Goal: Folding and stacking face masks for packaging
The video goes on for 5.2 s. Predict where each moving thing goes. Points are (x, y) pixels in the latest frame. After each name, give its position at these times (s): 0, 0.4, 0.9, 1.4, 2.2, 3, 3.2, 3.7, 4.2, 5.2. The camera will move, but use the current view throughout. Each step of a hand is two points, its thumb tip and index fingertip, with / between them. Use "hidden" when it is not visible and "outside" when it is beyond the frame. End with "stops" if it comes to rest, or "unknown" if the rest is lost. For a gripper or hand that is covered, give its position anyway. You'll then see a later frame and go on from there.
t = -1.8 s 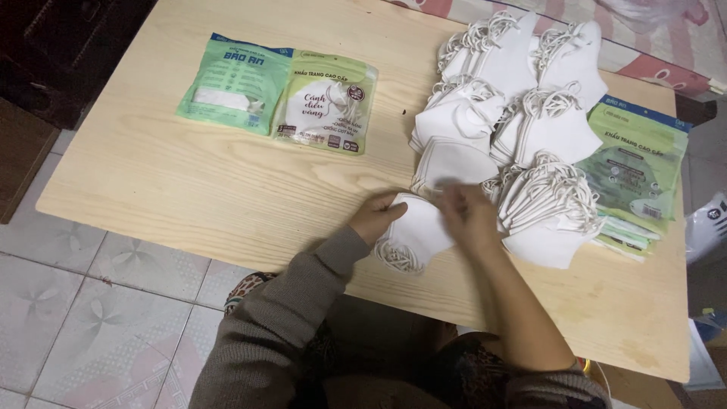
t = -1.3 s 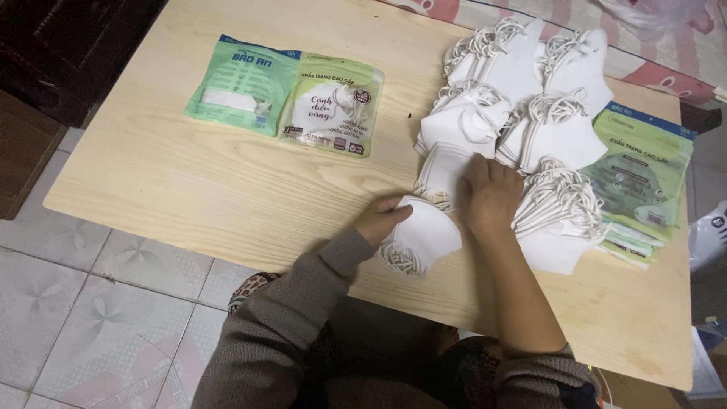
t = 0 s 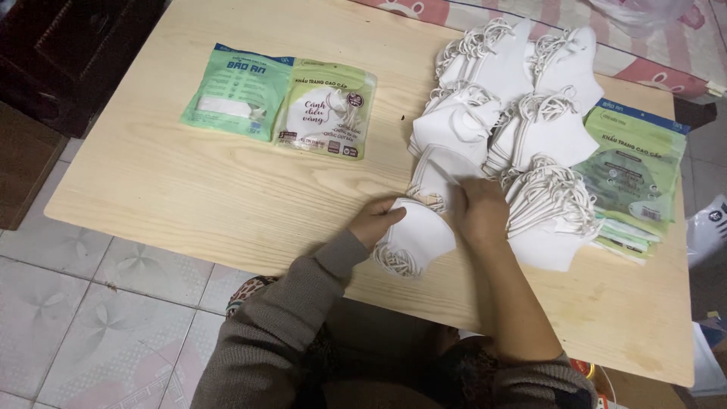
white face mask: (444, 174) (438, 212) (417, 231) hidden hidden hidden hidden hidden hidden hidden
white face mask: hidden hidden (445, 173) (445, 173) (453, 197) (423, 231) hidden hidden hidden hidden
white face mask: hidden hidden hidden hidden hidden (447, 174) (443, 173) (445, 175) (427, 232) hidden
right hand: (454, 188)/(458, 182) (456, 192)/(454, 189) (429, 219)/(429, 221) (457, 180)/(467, 170) (488, 184)/(492, 176) (460, 179)/(468, 168) (463, 174)/(472, 166) (465, 178)/(472, 173) (451, 218)/(451, 213) (457, 179)/(469, 160)

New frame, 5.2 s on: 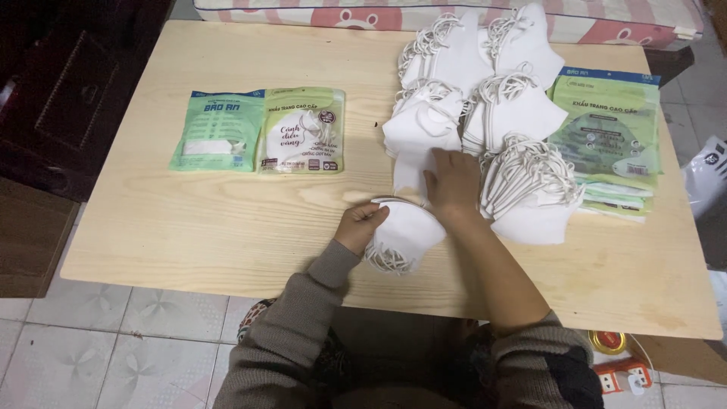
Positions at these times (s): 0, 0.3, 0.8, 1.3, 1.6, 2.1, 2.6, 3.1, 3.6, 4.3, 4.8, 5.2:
stack of white face masks: (404, 235) (403, 234) (402, 235) (401, 234) (401, 233) (403, 235) (403, 234) (406, 241) (408, 260) (407, 263) (408, 264) (408, 256)
bundle of white face masks: (424, 118) (424, 118) (424, 118) (424, 118) (424, 118) (424, 118) (419, 125) (408, 119) (409, 174) (409, 191) (406, 193) (417, 161)
white face mask: (415, 173) (414, 174) (421, 169) (405, 226) (402, 229) hidden hidden hidden hidden hidden hidden hidden
left hand: (386, 207)/(387, 208) (385, 207)/(386, 208) (385, 206)/(384, 208) (381, 198)/(388, 206) (388, 206)/(391, 209) (385, 207)/(386, 209) (387, 206)/(388, 208) (393, 210)/(394, 214) (401, 226)/(399, 233) (402, 228)/(402, 232) (401, 228)/(401, 235) (401, 223)/(403, 227)
right hand: (428, 172)/(435, 152) (432, 174)/(436, 165) (445, 167)/(447, 160) (425, 211)/(426, 209) (421, 212)/(424, 210) (427, 137)/(462, 108) (415, 143)/(460, 101) (414, 140)/(433, 90) (453, 219)/(434, 203) (444, 211)/(435, 205) (403, 199)/(424, 171) (429, 172)/(441, 129)

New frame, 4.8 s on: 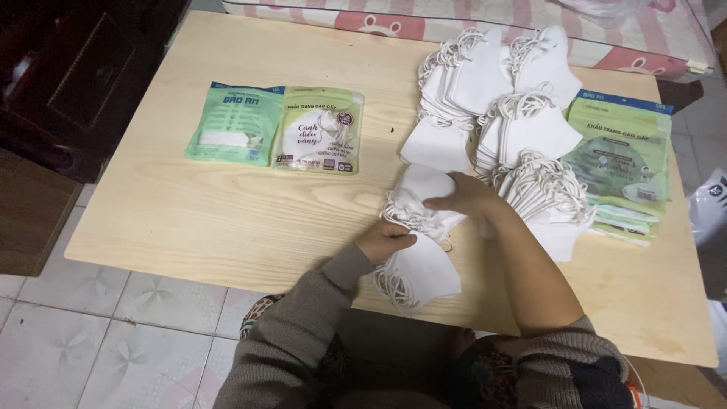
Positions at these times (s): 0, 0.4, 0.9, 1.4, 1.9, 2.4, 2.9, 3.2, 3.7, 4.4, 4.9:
stack of white face masks: (416, 272) (417, 263) (416, 241) (412, 238) (404, 243) (412, 235) (415, 236) (416, 233) (413, 233) (413, 233) (406, 240)
bundle of white face masks: (423, 200) (437, 169) (438, 167) (446, 168) stops
white face mask: hidden hidden hidden (439, 167) (433, 225) (416, 228) hidden hidden hidden hidden hidden
white face mask: hidden hidden hidden hidden hidden hidden hidden (439, 167) (439, 167) (440, 167) (435, 220)
left hand: (412, 235)/(411, 241) (413, 230)/(414, 233) (403, 211)/(406, 212) (398, 209)/(400, 210) (393, 201)/(402, 197) (391, 201)/(402, 203) (395, 206)/(403, 202) (393, 204)/(400, 200) (390, 203)/(396, 199) stops
right hand: (419, 206)/(439, 180) (447, 181)/(462, 139) (451, 179)/(467, 132) (457, 171)/(463, 158) (447, 209)/(450, 201) (431, 212)/(435, 208) (437, 199)/(442, 191) (451, 179)/(463, 152) (452, 176)/(464, 161) (452, 176)/(463, 167) (442, 206)/(447, 199)

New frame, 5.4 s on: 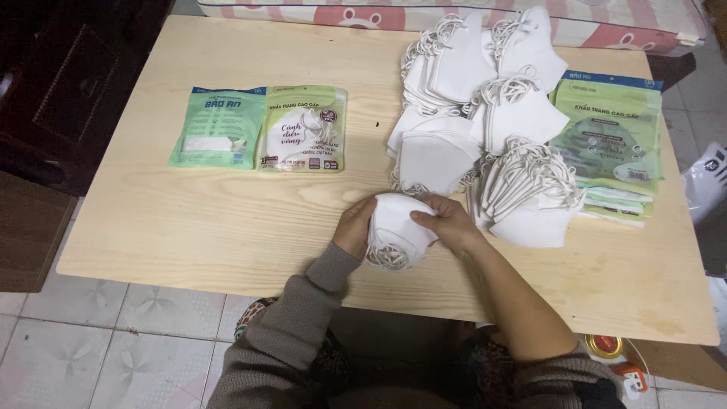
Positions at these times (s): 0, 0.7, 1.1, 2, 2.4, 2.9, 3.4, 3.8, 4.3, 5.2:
white face mask: hidden (424, 161) (427, 161) (407, 224) hidden hidden hidden hidden hidden hidden
white face mask: hidden hidden hidden hidden hidden (427, 159) (430, 161) (437, 163) (410, 221) hidden
right hand: (410, 212)/(416, 212) (437, 175)/(450, 139) (444, 173)/(449, 161) (421, 210)/(423, 210) (437, 174)/(444, 161) (441, 166)/(457, 139) (449, 166)/(459, 163) (473, 153)/(478, 154) (432, 202)/(437, 202) (438, 175)/(449, 148)

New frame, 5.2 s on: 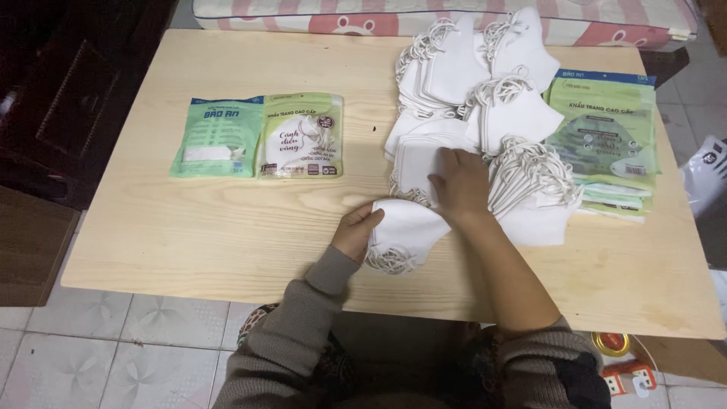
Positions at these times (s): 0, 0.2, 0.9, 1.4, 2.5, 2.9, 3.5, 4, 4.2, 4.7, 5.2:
white face mask: (424, 166) (422, 167) (428, 172) (411, 227) hidden hidden hidden hidden hidden hidden hidden
white face mask: hidden hidden hidden hidden (424, 172) (441, 167) (401, 224) hidden hidden hidden hidden
white face mask: hidden hidden hidden hidden hidden hidden hidden hidden (421, 165) (421, 169) (413, 215)
right hand: (432, 178)/(442, 151) (434, 178)/(445, 154) (443, 185)/(456, 152) (419, 211)/(421, 203) (437, 195)/(446, 160) (456, 169)/(459, 160) (407, 209)/(410, 205) (425, 193)/(430, 184) (436, 178)/(446, 155) (433, 177)/(439, 164) (425, 214)/(424, 203)

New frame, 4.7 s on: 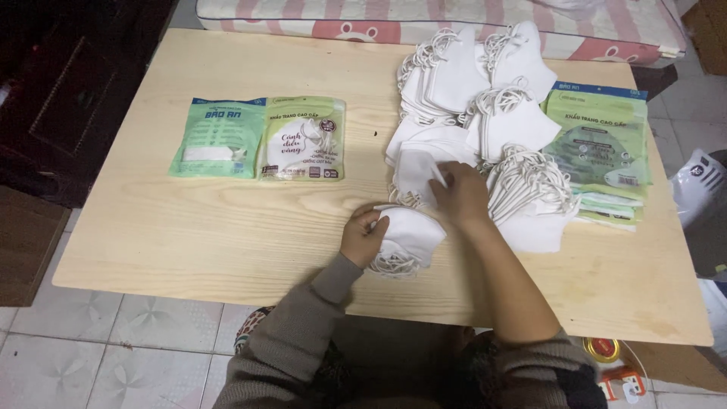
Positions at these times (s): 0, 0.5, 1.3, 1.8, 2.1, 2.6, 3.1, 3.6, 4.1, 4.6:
white face mask: (421, 173) (414, 218) (407, 233) hidden hidden hidden hidden hidden hidden hidden
white face mask: hidden hidden hidden (425, 167) (420, 174) (421, 172) (411, 235) stops
white face mask: hidden hidden hidden hidden hidden hidden hidden (431, 166) (431, 166) (414, 169)
left hand: (387, 215)/(389, 214) (376, 205)/(383, 202) (387, 208)/(391, 204) (386, 208)/(394, 204) (386, 216)/(396, 213) (388, 220)/(397, 212) (378, 211)/(388, 207) stops
right hand: (433, 181)/(439, 168) (427, 218)/(425, 207) (412, 233)/(410, 220) (435, 178)/(449, 152) (434, 178)/(449, 150) (432, 175)/(440, 168) (425, 231)/(423, 211) (415, 233)/(419, 210) (431, 179)/(437, 159) (430, 165)/(436, 152)

